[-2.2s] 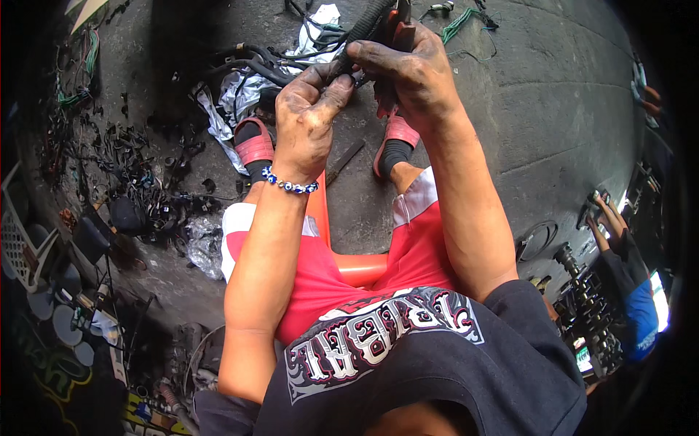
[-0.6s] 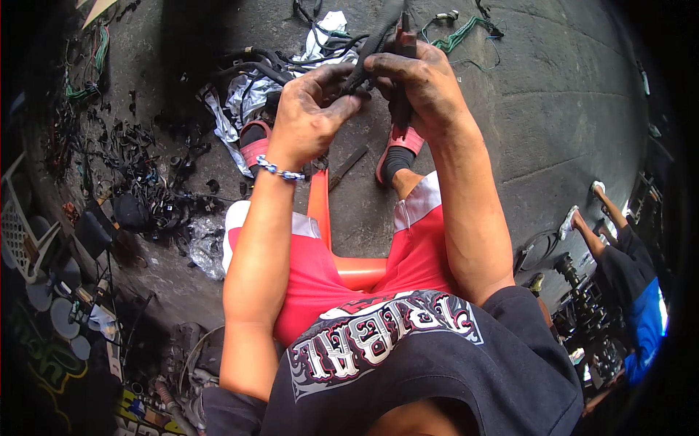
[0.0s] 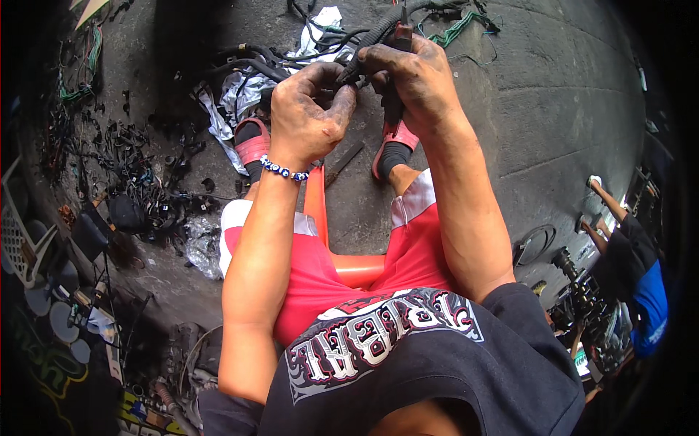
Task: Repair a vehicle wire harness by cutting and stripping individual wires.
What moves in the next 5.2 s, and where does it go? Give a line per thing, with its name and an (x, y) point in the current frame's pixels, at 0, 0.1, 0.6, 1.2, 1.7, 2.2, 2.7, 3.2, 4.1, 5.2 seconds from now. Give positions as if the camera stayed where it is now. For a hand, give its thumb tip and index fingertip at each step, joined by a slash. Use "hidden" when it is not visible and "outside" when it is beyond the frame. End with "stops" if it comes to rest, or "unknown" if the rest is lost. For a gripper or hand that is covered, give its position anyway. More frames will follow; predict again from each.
black wire harness with connectors: (358, 61) (359, 62) (351, 63) (347, 39) (289, 55) (355, 49) (312, 58) (312, 64) (287, 43) (304, 52)
red and black utility knife: (401, 46) (402, 45) (395, 48) (380, 59) (359, 72) (403, 41) (368, 42) (367, 44) (350, 51) (345, 60)
left hand: (351, 88)/(347, 81) (354, 90)/(350, 83) (341, 85)/(338, 72) (300, 53)/(302, 40) (311, 72)/(292, 55) (350, 107)/(339, 85) (335, 69)/(326, 65) (325, 71)/(320, 70) (289, 54)/(304, 57) (300, 59)/(307, 61)
right hand: (361, 49)/(369, 46) (363, 49)/(369, 45) (360, 59)/(361, 53) (354, 80)/(348, 71) (339, 99)/(336, 92) (364, 34)/(369, 31) (329, 50)/(334, 43) (341, 61)/(332, 47) (332, 64)/(334, 38) (323, 82)/(347, 61)

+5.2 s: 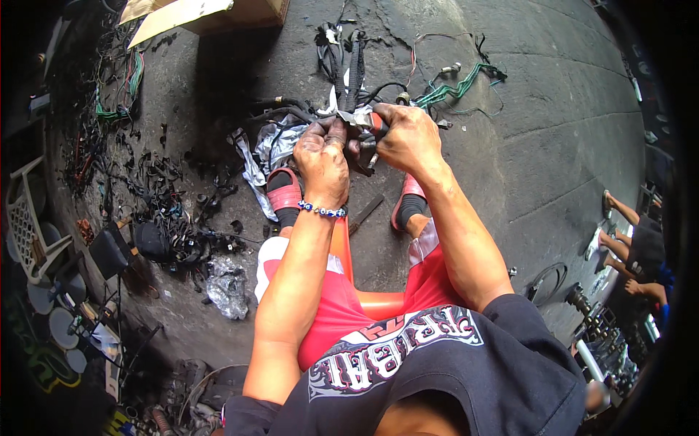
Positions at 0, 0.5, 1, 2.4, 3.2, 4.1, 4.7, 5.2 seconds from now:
black wire harness with connectors: (343, 113) (329, 107) (342, 109) (331, 118) (340, 129) (358, 120) (362, 112) (347, 112)
red and black utility knife: (374, 121) (377, 122) (380, 121) (367, 130) (453, 83) (398, 101) (394, 99) (396, 105)
left hand: (340, 120)/(345, 121) (332, 116)/(328, 115) (336, 117)/(340, 120) (322, 123)/(334, 130) (326, 133)/(342, 140) (351, 125)/(355, 135) (353, 124)/(359, 133) (343, 121)/(350, 128)
right hand: (356, 139)/(375, 122) (386, 136)/(381, 117) (385, 130)/(382, 119) (374, 138)/(364, 123) (427, 97)/(431, 89) (373, 110)/(379, 119) (374, 109)/(377, 113) (368, 112)/(365, 115)

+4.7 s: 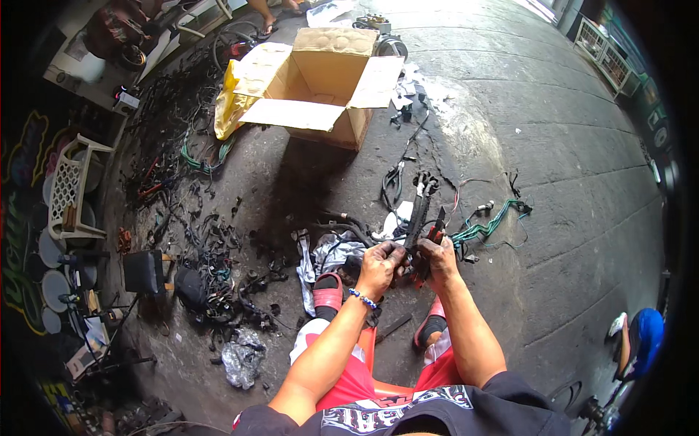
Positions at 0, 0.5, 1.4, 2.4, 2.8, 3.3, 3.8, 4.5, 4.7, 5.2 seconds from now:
black wire harness with connectors: (412, 240) (402, 238) (410, 242) (410, 240) (397, 258) (403, 251) (402, 250) (407, 244) (408, 244) (416, 250)
red and black utility knife: (436, 233) (436, 238) (439, 240) (441, 239) (440, 248) (449, 238) (445, 238) (456, 241) (450, 241) (450, 236)
left hand: (404, 248)/(406, 255) (398, 244)/(401, 251) (399, 246)/(401, 254) (405, 251)/(407, 248) (359, 230)/(369, 233) (398, 240)/(395, 233) (416, 254)/(409, 249) (406, 243)/(401, 251) (409, 248)/(401, 255) (415, 251)/(408, 253)
right hand: (421, 239)/(422, 243) (416, 240)/(414, 242) (417, 248)/(421, 251) (422, 242)/(423, 240) (423, 254)/(419, 246) (432, 233)/(428, 233) (424, 238)/(426, 236) (430, 236)/(437, 230) (427, 239)/(432, 232) (426, 239)/(426, 230)

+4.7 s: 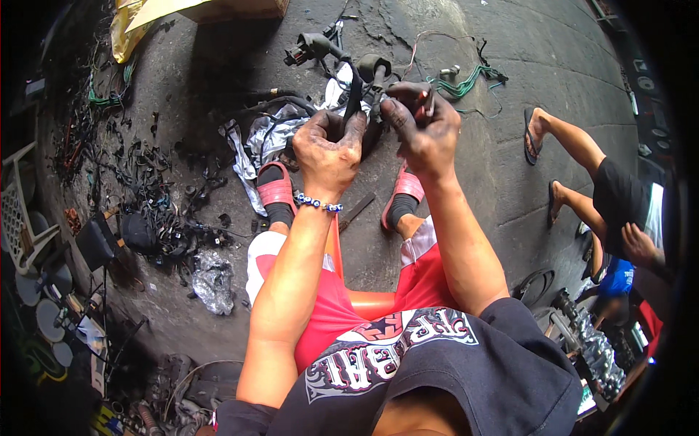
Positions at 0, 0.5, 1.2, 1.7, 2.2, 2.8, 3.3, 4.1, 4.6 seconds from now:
black wire harness with connectors: (360, 113) (374, 121) (359, 113) (358, 124) (351, 119) (329, 121) (336, 123) (344, 125) (361, 119)
red and black utility knife: (424, 107) (423, 100) (415, 96) (390, 114) (379, 117) (407, 99) (378, 130) (383, 124) (387, 120)
left hand: (362, 118)/(352, 130) (372, 122)/(361, 126) (354, 113)/(350, 121) (363, 126)/(355, 125) (354, 124)/(349, 126) (330, 130)/(324, 134) (342, 129)/(338, 130) (353, 132)/(352, 132) (365, 136)/(361, 138)
right hand: (389, 105)/(394, 94) (387, 105)/(385, 92) (395, 100)/(396, 84) (399, 130)/(394, 112) (382, 122)/(385, 118) (407, 109)/(406, 91) (383, 134)/(385, 130) (389, 135)/(385, 117) (385, 126)/(389, 125)

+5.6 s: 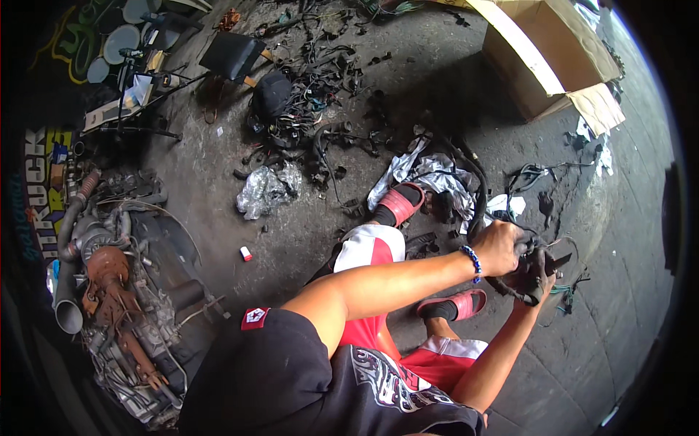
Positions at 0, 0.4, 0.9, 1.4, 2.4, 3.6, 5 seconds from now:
black wire harness with connectors: (522, 251) (523, 263) (527, 248) (522, 242) (523, 239) (535, 242) (532, 246)
red and black utility knife: (548, 268) (550, 273) (545, 266) (537, 261) (533, 262) (545, 267) (546, 267)
left hand: (518, 247)/(516, 242) (521, 263)/(521, 248) (517, 246)/(518, 242) (512, 248)/(509, 240) (520, 241)/(523, 234) (529, 253)/(526, 244) (527, 244)/(524, 245)
right hand: (537, 249)/(537, 249) (533, 257)/(538, 254) (530, 254)/(535, 252) (522, 250)/(527, 246) (518, 247)/(521, 243) (533, 251)/(536, 250) (536, 256)/(534, 256)

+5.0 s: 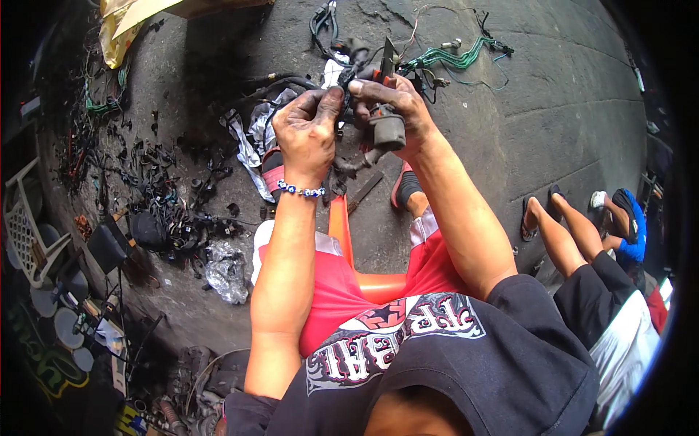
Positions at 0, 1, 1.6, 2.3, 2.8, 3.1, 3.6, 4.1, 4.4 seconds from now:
black wire harness with connectors: (345, 87) (339, 93) (351, 95) (349, 115) (362, 104) (369, 108) (362, 112) (373, 105) (372, 90)
red and black utility knife: (386, 80) (389, 74) (393, 81) (397, 100) (412, 80) (408, 83) (407, 84) (412, 89) (413, 85)
left hand: (339, 92)/(342, 95) (326, 85)/(333, 95) (343, 95)/(343, 102) (337, 95)/(357, 100) (348, 104)/(357, 115) (363, 111)/(370, 118) (375, 123)/(372, 117) (356, 127)/(359, 106) (361, 123)/(355, 105)
right hand: (359, 89)/(360, 89) (367, 94)/(354, 85) (361, 98)/(359, 94) (363, 110)/(361, 104) (378, 85)/(377, 92) (379, 77)/(382, 85) (375, 83)/(380, 84) (404, 72)/(402, 76) (394, 69)/(392, 75)

